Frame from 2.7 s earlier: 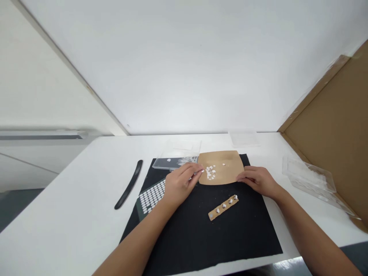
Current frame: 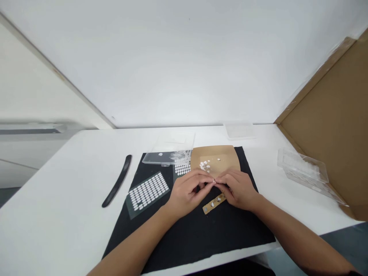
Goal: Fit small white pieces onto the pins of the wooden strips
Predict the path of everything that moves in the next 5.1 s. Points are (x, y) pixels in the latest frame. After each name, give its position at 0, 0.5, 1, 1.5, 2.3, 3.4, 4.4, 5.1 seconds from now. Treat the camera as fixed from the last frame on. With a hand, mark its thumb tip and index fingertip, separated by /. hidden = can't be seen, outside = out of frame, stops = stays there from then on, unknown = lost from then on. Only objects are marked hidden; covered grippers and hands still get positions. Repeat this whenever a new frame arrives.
right hand: (216, 185)/(216, 185) (217, 184)/(219, 186) (217, 186)/(218, 188) (215, 188)/(217, 187) (216, 184)/(220, 187) (213, 193)/(220, 192) (215, 189)/(222, 190) (215, 188)/(221, 189)

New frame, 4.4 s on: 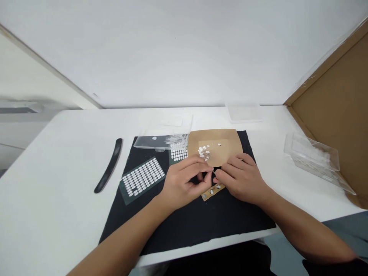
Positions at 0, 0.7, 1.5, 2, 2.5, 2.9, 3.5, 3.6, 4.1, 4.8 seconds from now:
right hand: (214, 177)/(222, 179) (214, 177)/(221, 178) (217, 176)/(220, 179) (217, 174)/(219, 175) (220, 169)/(218, 172) (220, 170)/(217, 171) (226, 165)/(217, 169) (226, 165)/(217, 168) (227, 165)/(216, 167) (220, 169)/(214, 170)

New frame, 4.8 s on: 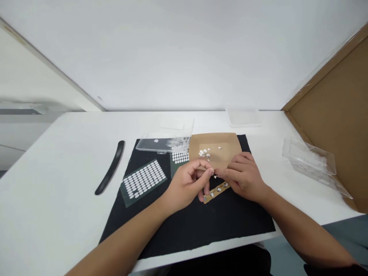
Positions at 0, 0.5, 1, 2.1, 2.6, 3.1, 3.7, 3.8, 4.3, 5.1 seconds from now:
metal pin with white piece: (216, 176) (216, 175) (219, 170) (217, 182) (221, 193) (208, 201) (206, 193) stops
left hand: (215, 169)/(212, 173) (203, 161)/(204, 161) (210, 169)/(211, 160) (219, 184)/(217, 182) (221, 193)/(221, 195) (212, 204)/(211, 206) (205, 196)/(206, 199) (204, 195)/(206, 198) (203, 194)/(206, 197) (207, 193)/(207, 196)
right hand: (221, 172)/(215, 172) (220, 172)/(216, 172) (220, 169)/(218, 168) (216, 180)/(217, 180) (217, 200)/(221, 189) (218, 197)/(214, 186) (218, 197)/(219, 188) (218, 197)/(218, 188) (216, 197)/(214, 185) (217, 198)/(219, 190)

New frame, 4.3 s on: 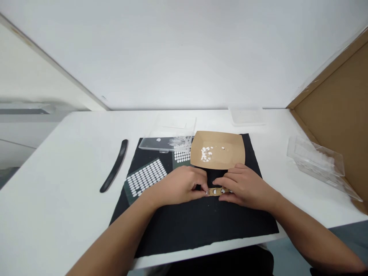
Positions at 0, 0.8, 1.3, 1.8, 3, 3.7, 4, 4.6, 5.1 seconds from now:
metal pin with white piece: (215, 192) (215, 192) (215, 192) (215, 192) (221, 185) (221, 182) (222, 184) (223, 181) (222, 184)
left hand: (205, 194)/(207, 197) (209, 193)/(208, 196) (208, 194)/(209, 196) (206, 194)/(208, 197) (217, 188)/(220, 186) (215, 184)/(218, 184) (216, 184)/(221, 183) (216, 182)/(224, 180) (216, 184)/(221, 185)
right hand: (218, 197)/(216, 185) (219, 198)/(221, 190) (217, 198)/(219, 190) (213, 193)/(218, 192) (221, 183)/(223, 185) (218, 189)/(220, 184) (218, 191)/(221, 189) (223, 188)/(227, 193) (217, 191)/(224, 189)

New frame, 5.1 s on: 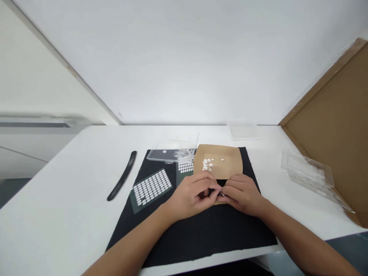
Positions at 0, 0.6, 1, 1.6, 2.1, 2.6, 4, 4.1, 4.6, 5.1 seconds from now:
right hand: (218, 198)/(224, 197) (217, 197)/(225, 198) (218, 199)/(224, 198) (217, 200)/(222, 199) (220, 198)/(226, 204) (223, 194)/(228, 204) (221, 191)/(225, 194) (223, 188)/(225, 192) (224, 195)/(222, 196) (230, 181)/(224, 184)

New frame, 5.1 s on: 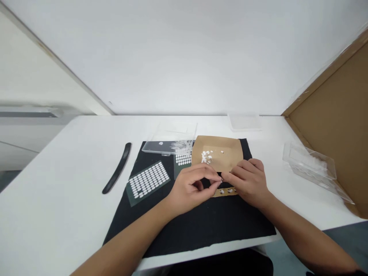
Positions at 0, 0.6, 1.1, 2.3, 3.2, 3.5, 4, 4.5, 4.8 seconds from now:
metal pin with white piece: (222, 180) (221, 179) (219, 178) (219, 182) (222, 183) (222, 182) (223, 184) (225, 184) (225, 187)
left hand: (219, 183)/(222, 182) (220, 183)/(219, 181) (221, 183)/(217, 182) (221, 185)/(217, 182) (222, 183)/(220, 183) (222, 184)/(220, 182) (224, 186)/(222, 184) (221, 186)/(226, 185) (221, 187)/(227, 188)
right hand: (230, 174)/(223, 177) (233, 176)/(224, 178) (231, 174)/(224, 177) (229, 176)/(222, 180) (231, 176)/(224, 182) (230, 175)/(224, 181) (226, 178)/(224, 182) (232, 185)/(230, 199) (230, 182)/(235, 199)

